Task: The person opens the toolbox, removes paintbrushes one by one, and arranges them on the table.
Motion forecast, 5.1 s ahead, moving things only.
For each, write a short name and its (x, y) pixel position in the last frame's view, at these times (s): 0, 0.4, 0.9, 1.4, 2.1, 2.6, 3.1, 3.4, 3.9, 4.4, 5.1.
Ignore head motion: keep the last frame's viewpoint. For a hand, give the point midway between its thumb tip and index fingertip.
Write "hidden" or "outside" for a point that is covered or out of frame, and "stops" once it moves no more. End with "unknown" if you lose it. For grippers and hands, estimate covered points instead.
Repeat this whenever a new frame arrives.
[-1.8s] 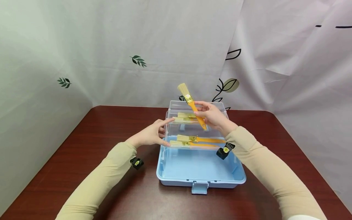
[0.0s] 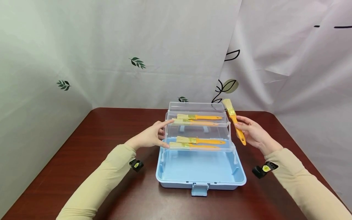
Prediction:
orange-handled paintbrush: (235, 121) (241, 126) (246, 133) (247, 137) (244, 139) stops
right hand: (234, 120) (240, 125) (245, 131) (245, 137) (244, 141) (243, 142) (244, 142) (245, 142) (246, 140) (246, 137) (239, 136)

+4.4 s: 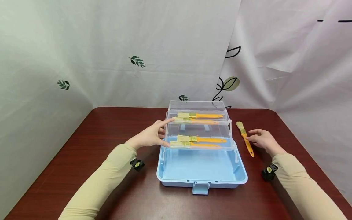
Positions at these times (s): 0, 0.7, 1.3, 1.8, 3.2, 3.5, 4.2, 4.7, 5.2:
right hand: (247, 136) (240, 134) (237, 128) (231, 118) (201, 114) (199, 117) stops

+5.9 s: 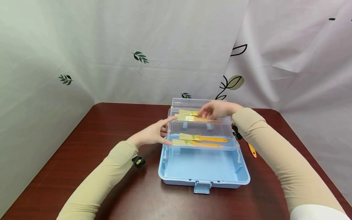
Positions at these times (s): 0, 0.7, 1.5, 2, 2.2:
orange-handled paintbrush: (199, 120) (199, 119) (197, 115) (195, 108) (196, 102)
right hand: (203, 118) (204, 119) (203, 117) (200, 112) (199, 107)

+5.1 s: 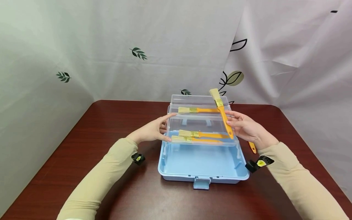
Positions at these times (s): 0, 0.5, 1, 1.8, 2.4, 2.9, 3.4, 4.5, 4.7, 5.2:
orange-handled paintbrush: (223, 113) (237, 116) (245, 118) (255, 128) (257, 132) (256, 133) stops
right hand: (223, 117) (236, 119) (246, 121) (256, 130) (259, 134) (258, 136) (257, 137) (258, 138) (258, 138) (260, 137)

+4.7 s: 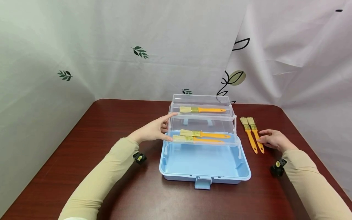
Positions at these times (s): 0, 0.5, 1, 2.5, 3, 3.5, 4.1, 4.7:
right hand: (259, 138) (262, 137) (261, 134) (241, 123) (232, 112) (226, 107) (210, 105) (202, 110)

